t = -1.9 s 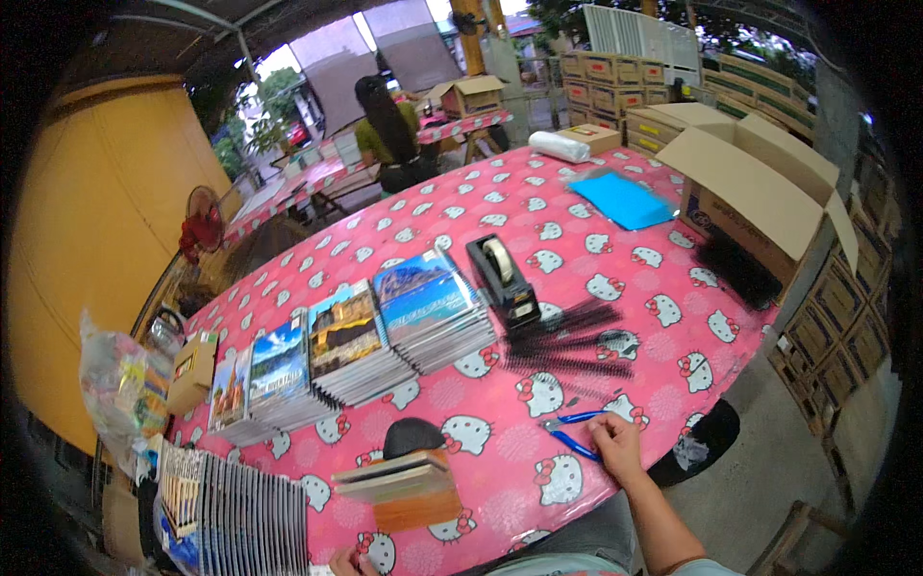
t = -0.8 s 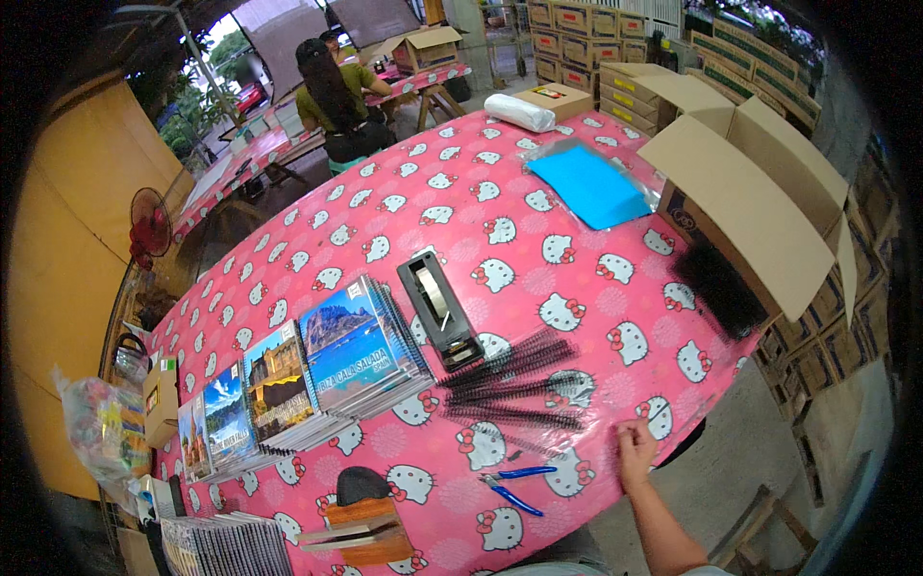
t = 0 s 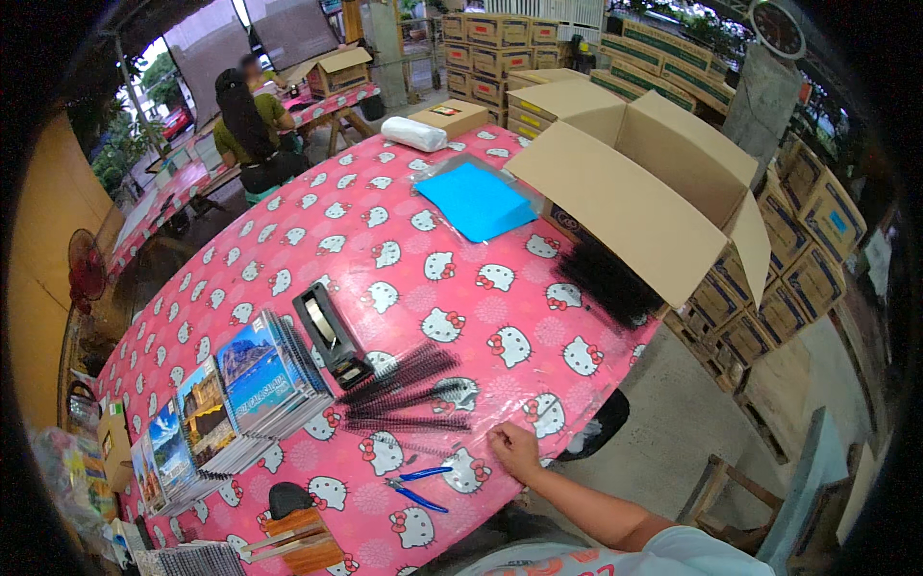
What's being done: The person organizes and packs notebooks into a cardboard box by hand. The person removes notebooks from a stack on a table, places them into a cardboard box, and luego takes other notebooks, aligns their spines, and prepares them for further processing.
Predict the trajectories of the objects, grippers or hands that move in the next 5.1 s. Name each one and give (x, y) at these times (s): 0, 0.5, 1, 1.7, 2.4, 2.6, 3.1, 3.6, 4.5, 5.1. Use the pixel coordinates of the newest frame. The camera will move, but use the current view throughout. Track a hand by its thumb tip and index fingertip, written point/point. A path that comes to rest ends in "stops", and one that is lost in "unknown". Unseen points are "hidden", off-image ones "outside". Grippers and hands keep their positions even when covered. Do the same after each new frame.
stack of Arc de Triomphe notebooks: hidden hidden (642, 177) (642, 177) (642, 177) (623, 181) (616, 188) (620, 181) (633, 172) (723, 97)
large open cardboard box: (642, 194) (642, 194) (642, 194) (645, 198) (652, 199) (654, 193) (650, 181) (647, 178) (656, 180) (643, 183)
left hand: outside outside (211, 575)/outside (604, 293)/(608, 278) (727, 260)/(712, 229) (720, 267)/(713, 253) (726, 261)/(716, 258) (723, 259)/(716, 251) (723, 269)/(713, 256) (722, 212)/(674, 172)
right hand: (492, 437)/(493, 432) (492, 434)/(494, 433) (724, 270)/(721, 268) (720, 257)/(719, 232) (637, 169)/(640, 163) (612, 184)/(618, 175) (610, 184)/(610, 192) (616, 180)/(617, 181) (619, 167)/(616, 175) (709, 101)/(694, 74)

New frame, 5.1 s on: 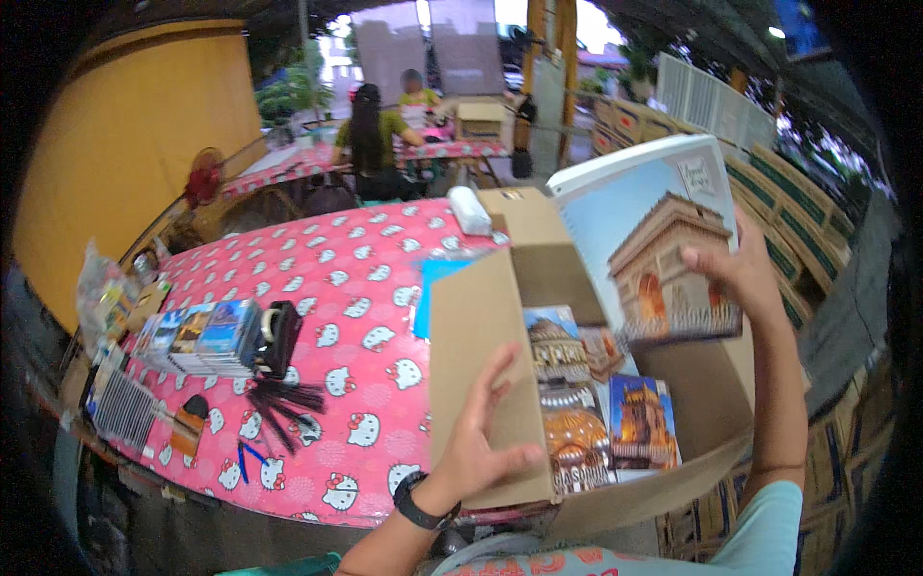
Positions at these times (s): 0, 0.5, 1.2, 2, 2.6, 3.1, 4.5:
stack of Arc de Triomphe notebooks: (656, 245) (376, 399) (329, 475) (247, 372) (217, 373) (253, 401) (243, 398)
stack of Arc de Triomphe notebooks: (601, 350) hidden hidden hidden hidden hidden (625, 356)
blue-handled cutting pliers: (248, 456) (248, 456) (248, 456) (248, 456) (309, 448) (299, 451) (299, 451)
bunch of black spiral binding coils: (284, 406) (284, 406) (284, 406) (327, 419) (320, 420) (348, 402) (346, 401)
left hand: (542, 452)/(509, 359) (353, 429)/(365, 412) (289, 459)/(296, 444) (308, 404)/(291, 395) (305, 413)/(279, 399) (348, 406)/(330, 386) (386, 433)/(373, 424)
right hand: (682, 252)/(687, 199) (386, 361)/(392, 351) (328, 437)/(339, 418) (269, 358)/(280, 358) (231, 362)/(241, 361) (267, 393)/(274, 390) (637, 350)/(644, 356)

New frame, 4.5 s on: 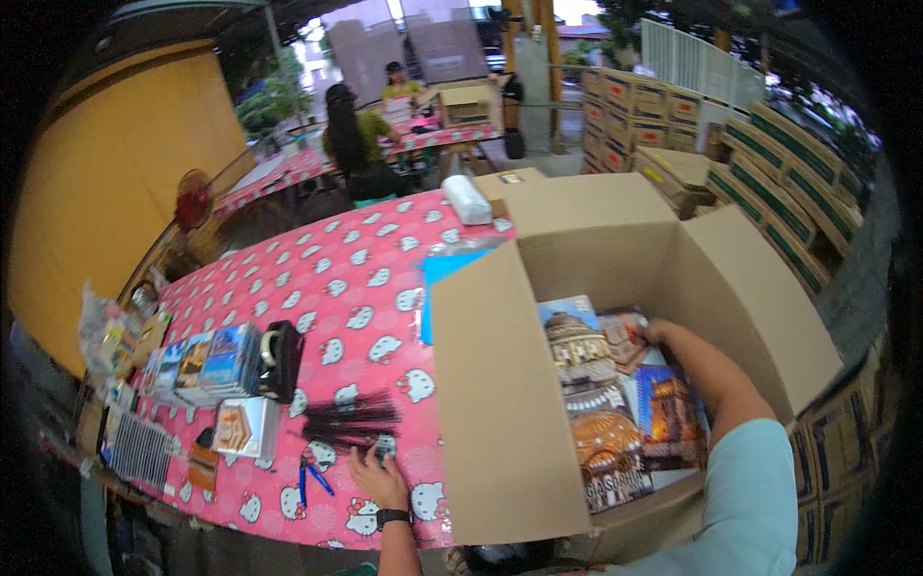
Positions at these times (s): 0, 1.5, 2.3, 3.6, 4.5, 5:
stack of Arc de Triomphe notebooks: (627, 340) (616, 335) (613, 314) (214, 442) (215, 431) (214, 433)
left hand: (390, 458)/(375, 450) (380, 466)/(361, 460) (382, 461)/(362, 456) (213, 463)/(217, 450) (229, 440)/(220, 452) (396, 452)/(365, 426)
right hand: (639, 333)/(647, 337) (610, 322)/(609, 338) (618, 313)/(630, 306) (309, 435)/(289, 386) (481, 398)/(478, 389) (547, 348)/(544, 339)

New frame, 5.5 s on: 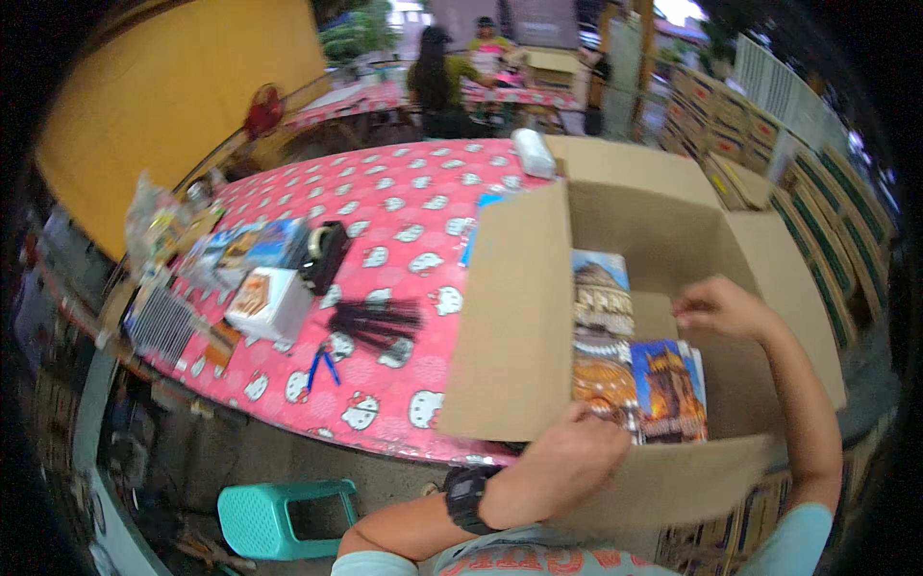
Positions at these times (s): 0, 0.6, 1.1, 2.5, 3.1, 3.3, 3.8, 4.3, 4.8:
stack of notebooks with a domed building on a pale blue cover: (600, 295) (608, 300) (597, 287) (628, 300) (646, 256) (666, 177) (264, 295) (239, 339) (259, 279)
large open cardboard box: (635, 331) (649, 325) (651, 320) (646, 318) (647, 317) (599, 287) stops
left hand: (612, 477)/(625, 445) (614, 475)/(625, 454) (613, 478)/(622, 456) (610, 476)/(626, 453) (624, 478)/(646, 429) (614, 440)/(597, 329) (271, 348)/(296, 323) (196, 349)/(210, 338) (219, 396)/(224, 389)
right hand: (680, 321)/(679, 314) (617, 285)/(611, 298) (608, 283)/(612, 288) (642, 294)/(633, 301) (657, 241)/(668, 215) (711, 174)/(729, 119) (300, 237)/(301, 231) (275, 310)/(283, 307) (290, 260)/(300, 264)

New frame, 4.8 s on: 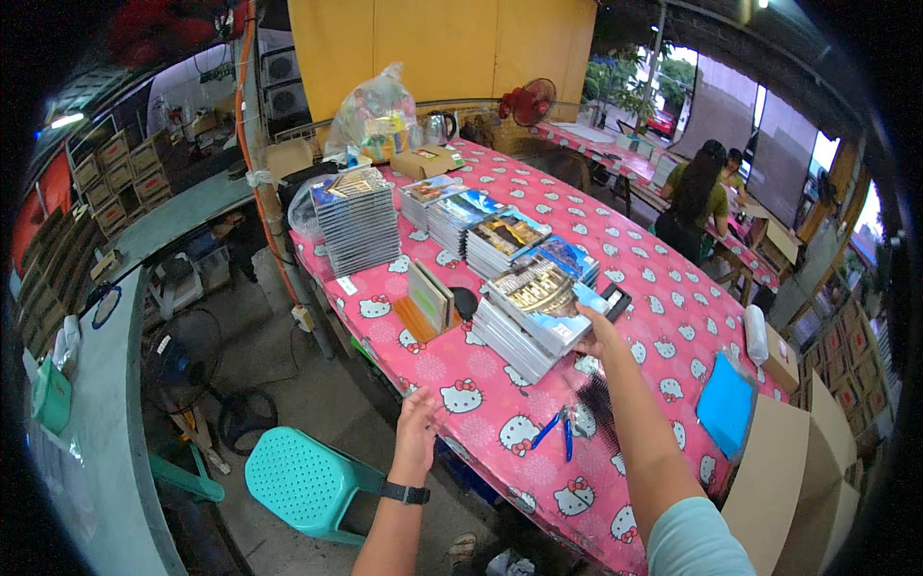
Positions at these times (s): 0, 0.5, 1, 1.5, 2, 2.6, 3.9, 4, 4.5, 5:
stack of notebooks with a domed building on a pale blue cover: (800, 509) (800, 509) (800, 509) (736, 492) (746, 499) (760, 495) (628, 315) (615, 298) (555, 271) (562, 279)
large open cardboard box: (793, 490) (793, 490) (793, 490) (787, 530) (808, 519) (809, 506) stops
left hand: (431, 399)/(431, 388) (494, 411)/(492, 401) (753, 557)/(769, 516) outside/(769, 548) outside/(776, 549) outside/(773, 547) (613, 329)/(616, 322) (599, 307)/(603, 302) (546, 272)/(544, 284) (693, 305)/(683, 278)
right hand: (577, 304)/(572, 309) (636, 328)/(638, 318) (827, 466)/(825, 470) (731, 491)/(725, 496) (744, 490)/(729, 496) (751, 489)/(740, 490) (781, 465)/(797, 398) (786, 475)/(799, 410) (811, 551)/(813, 528) unknown

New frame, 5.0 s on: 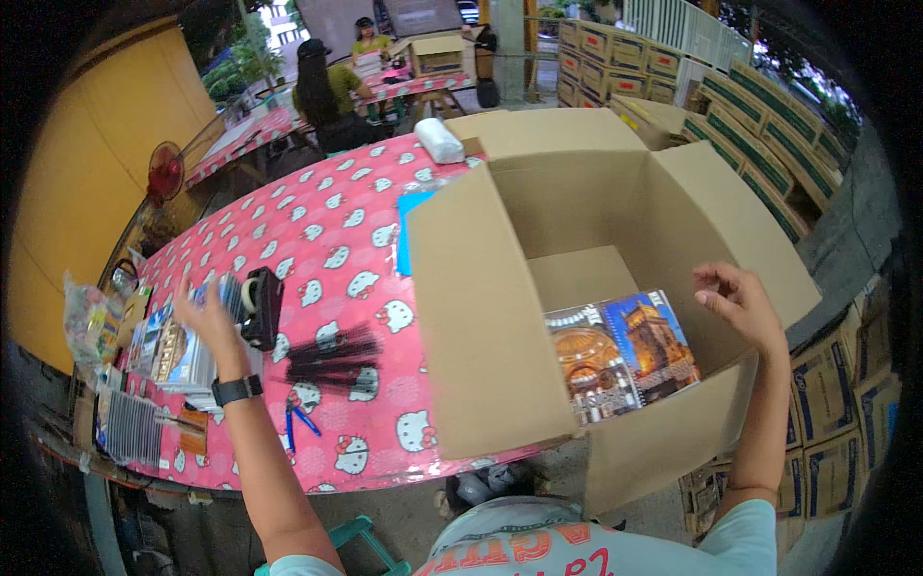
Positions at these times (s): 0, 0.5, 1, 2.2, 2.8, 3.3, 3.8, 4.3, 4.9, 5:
stack of Torre de Belém notebooks: (652, 344) (633, 347) (637, 348) (649, 339) (759, 264) (847, 249) (254, 414) (274, 476) (339, 496) (342, 494)
large open cardboard box: (591, 295) (609, 284) (618, 278) (636, 284) (598, 283) stops
left hand: (212, 276)/(189, 272) (619, 322)/(595, 292) (639, 322)/(620, 323) (640, 311)/(626, 312) (721, 281)/(731, 220) (744, 259)/(743, 89) (280, 431)/(301, 391) (288, 518)/(296, 491) (324, 493)/(333, 490) (323, 487)/(332, 487)
right hand: (700, 299)/(699, 276) (686, 416)/(699, 381) (687, 409)/(694, 383) (715, 389)/(715, 373) (718, 335)/(768, 275) (825, 320)/(827, 252) (326, 349)/(327, 304) (310, 410)/(311, 396) (332, 499)/(325, 505) (329, 492)/(322, 501)

